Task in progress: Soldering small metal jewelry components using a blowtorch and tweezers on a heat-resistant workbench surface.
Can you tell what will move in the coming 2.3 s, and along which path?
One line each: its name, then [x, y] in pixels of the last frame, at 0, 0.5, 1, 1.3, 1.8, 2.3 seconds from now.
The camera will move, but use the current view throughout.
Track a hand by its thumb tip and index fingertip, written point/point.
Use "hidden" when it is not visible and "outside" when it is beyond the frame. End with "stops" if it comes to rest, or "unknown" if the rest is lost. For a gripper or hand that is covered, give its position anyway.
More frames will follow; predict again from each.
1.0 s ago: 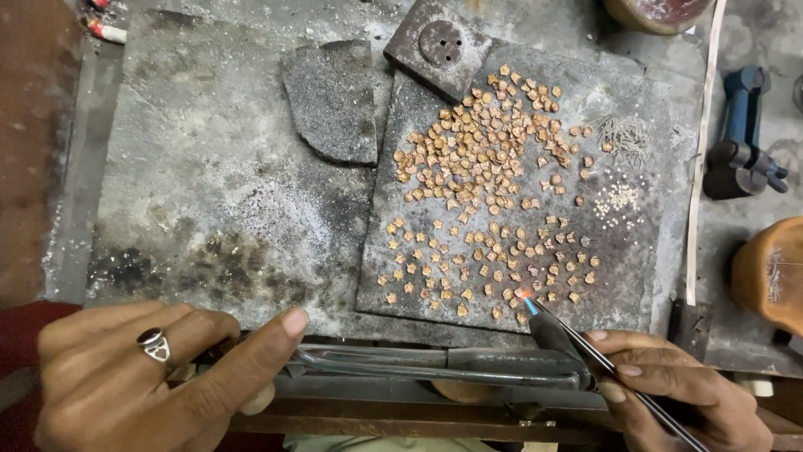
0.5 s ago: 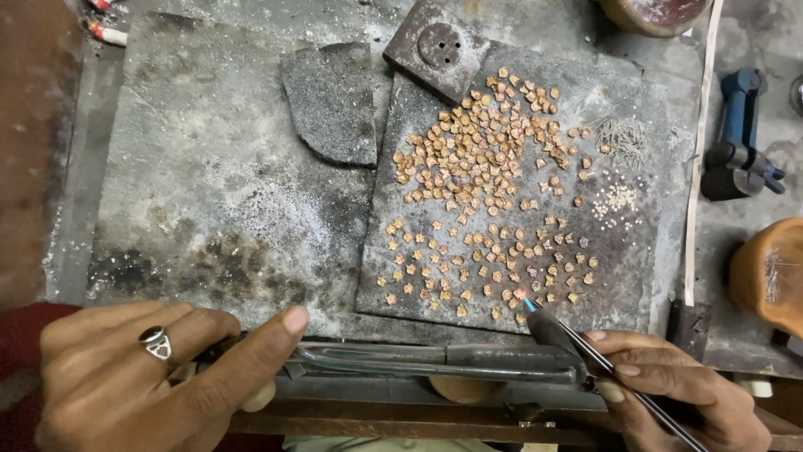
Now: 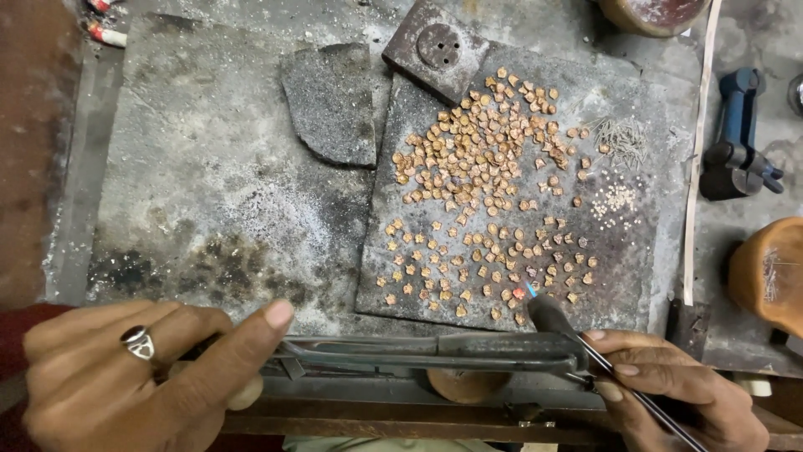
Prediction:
metal gas blowtorch: [401, 352] [355, 327] [262, 317] [291, 317] [411, 286] [532, 297]
long steel tweezers: [634, 390] [631, 390] [745, 368] [764, 293] [777, 274] [762, 364]
left hand: [259, 315]/[283, 311] [182, 294]/[117, 370] [76, 322]/[88, 297] [128, 330]/[139, 317] [260, 319]/[278, 258] [398, 310]/[414, 274]
right hand: [601, 379]/[619, 374] [602, 381]/[616, 378] [686, 343]/[713, 328] [706, 252]/[732, 245] [714, 247]/[733, 237] [700, 328]/[715, 322]

